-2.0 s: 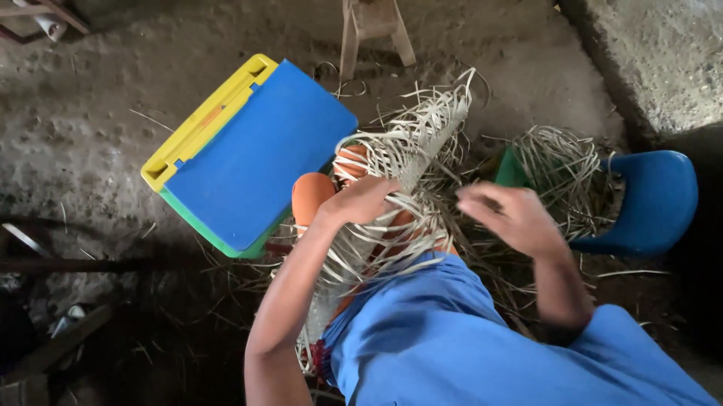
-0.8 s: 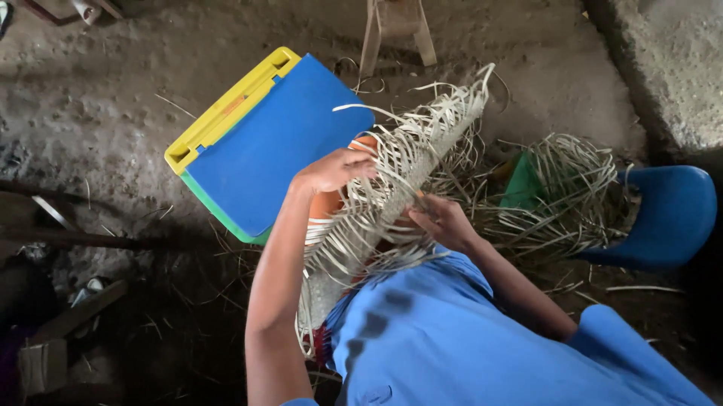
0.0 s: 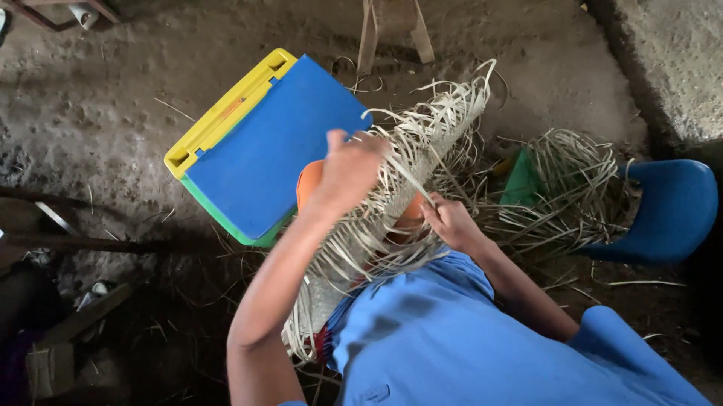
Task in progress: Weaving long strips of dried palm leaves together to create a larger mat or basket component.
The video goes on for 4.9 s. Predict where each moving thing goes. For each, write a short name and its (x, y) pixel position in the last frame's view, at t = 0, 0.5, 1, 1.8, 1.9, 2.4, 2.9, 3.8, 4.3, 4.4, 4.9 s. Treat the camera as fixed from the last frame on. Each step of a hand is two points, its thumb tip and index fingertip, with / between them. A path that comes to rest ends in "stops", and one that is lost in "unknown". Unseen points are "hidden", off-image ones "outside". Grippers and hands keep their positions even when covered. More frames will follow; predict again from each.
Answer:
woven palm leaf mat with loose strips: (391, 203) (392, 209) (399, 200) (391, 217) (391, 221) (398, 198) (395, 203) stops
left hand: (373, 161)/(379, 152) (410, 178)/(432, 148) (379, 141)/(390, 138) (429, 211)/(422, 194) (445, 216)/(432, 190) (343, 86)/(352, 82) (391, 166)/(405, 148) (276, 85)/(289, 80) (291, 97)/(229, 82) (333, 124)/(264, 95) (440, 259)/(436, 218)
right hand: (421, 205)/(443, 230) (432, 205)/(447, 218) (439, 210)/(449, 224) (428, 210)/(433, 219) (423, 210)/(435, 217) (428, 218)/(443, 232) (427, 213)/(429, 215) (428, 225)/(448, 240) (425, 231)/(436, 206) (422, 233)/(433, 202) (433, 239)/(429, 237)

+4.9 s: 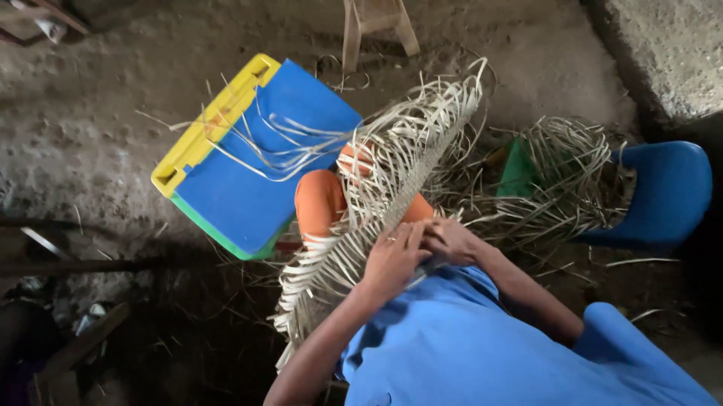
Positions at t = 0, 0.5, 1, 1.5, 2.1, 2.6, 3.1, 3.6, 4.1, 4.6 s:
woven palm leaf mat with loose strips: (386, 210) (386, 216) (376, 212) (373, 216) (377, 219) (380, 226) (378, 222) stops
left hand: (433, 263)/(425, 222) (415, 264)/(404, 249) (339, 213)/(343, 213) (344, 213)/(343, 210) (64, 105)/(67, 131) (382, 210)/(383, 207) (275, 143)/(297, 134) outside/(335, 405) (77, 280)/(75, 272) (80, 313)/(66, 316)
right hand: (424, 242)/(421, 239) (511, 215)/(522, 224) (389, 217)/(382, 212) (382, 220)/(376, 216) (382, 226)/(387, 220) (395, 204)/(396, 204) (420, 285)/(412, 289) (531, 106)/(512, 110) (475, 155)/(464, 101) (397, 212)/(394, 207)

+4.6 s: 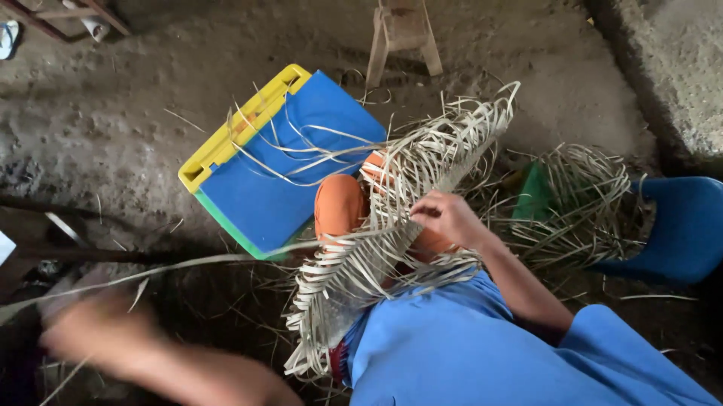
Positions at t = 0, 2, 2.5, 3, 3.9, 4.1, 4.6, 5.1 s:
woven palm leaf mat with loose strips: (398, 223) (387, 223) (391, 224) (385, 228) (386, 221) stops
left hand: (96, 290)/(83, 291) (62, 235)/(85, 195) (367, 230)/(361, 233) (357, 232)/(354, 238) (350, 222)/(353, 232) (351, 228)/(354, 236) (359, 231)/(356, 236) (360, 225)/(357, 234)
right hand: (413, 216)/(410, 211) (400, 226)/(397, 222) (395, 212)/(394, 208) (369, 223)/(368, 223) (369, 253)/(376, 249) (365, 254)/(363, 245) (388, 236)/(390, 233) (370, 241)/(376, 254)

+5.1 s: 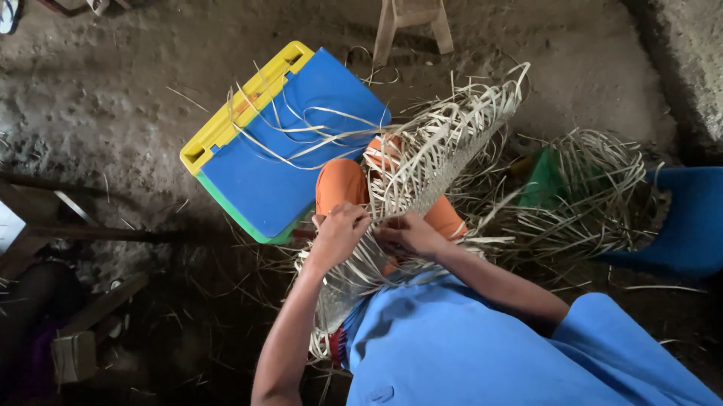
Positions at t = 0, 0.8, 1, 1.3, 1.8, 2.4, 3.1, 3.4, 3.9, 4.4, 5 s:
left hand: (367, 215)/(364, 223) (366, 222)/(368, 222) (365, 221)/(368, 222) (363, 216)/(365, 223) (371, 219)/(366, 225) (372, 220)/(370, 226) (373, 222)/(361, 227) (374, 220)/(361, 225) (377, 217)/(366, 224) (378, 218)/(367, 225) (382, 228)/(369, 226)
right hand: (377, 231)/(382, 244) (381, 204)/(384, 210) (377, 213)/(380, 212) (379, 230)/(395, 233) (385, 225)/(387, 219) (380, 238)/(401, 248) (386, 211)/(385, 208) (381, 223)/(388, 219) (389, 235)/(389, 226) (392, 236)/(408, 243) (396, 192)/(400, 198)

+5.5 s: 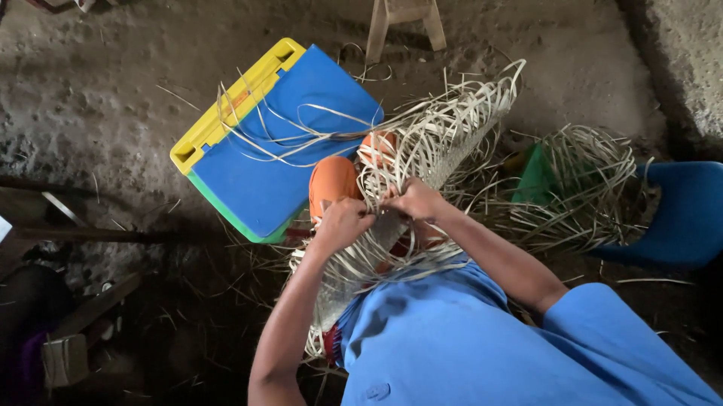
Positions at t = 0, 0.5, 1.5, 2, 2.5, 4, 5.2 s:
left hand: (374, 219)/(362, 223) (384, 213)/(368, 222) (383, 217)/(365, 224) (379, 221)/(366, 221) (383, 214)/(372, 221) (388, 220)/(375, 218) (396, 216)/(381, 218)
right hand: (382, 204)/(391, 211) (399, 224)/(396, 227) (390, 233)/(391, 233) (392, 206)/(398, 207) (395, 233)/(398, 228) (399, 189)/(398, 198) (400, 221)/(403, 212)

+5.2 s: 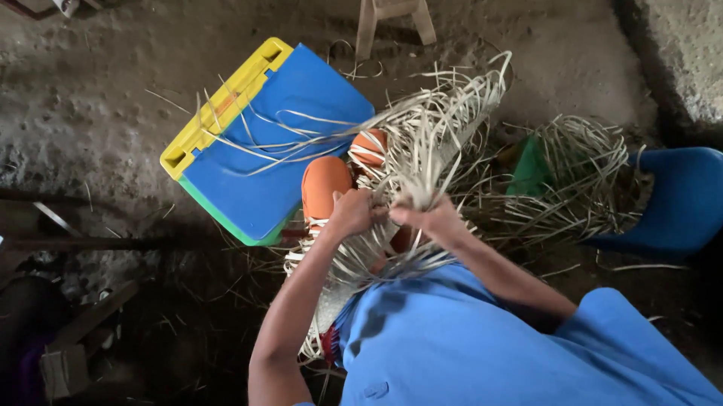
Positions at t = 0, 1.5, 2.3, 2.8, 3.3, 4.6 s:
woven palm leaf mat with loose strips: (384, 205) (387, 204) (388, 202) (390, 199) (392, 199) (404, 199)
left hand: (390, 213)/(375, 215) (381, 213)/(369, 212) (389, 210)/(376, 216) (384, 192)/(384, 193) (394, 156)/(401, 154) (432, 184)/(428, 179)
right hand: (393, 217)/(395, 209) (403, 202)/(400, 202) (398, 230)/(400, 204) (415, 200)/(407, 191) (403, 212)/(398, 208) (426, 200)/(426, 213)

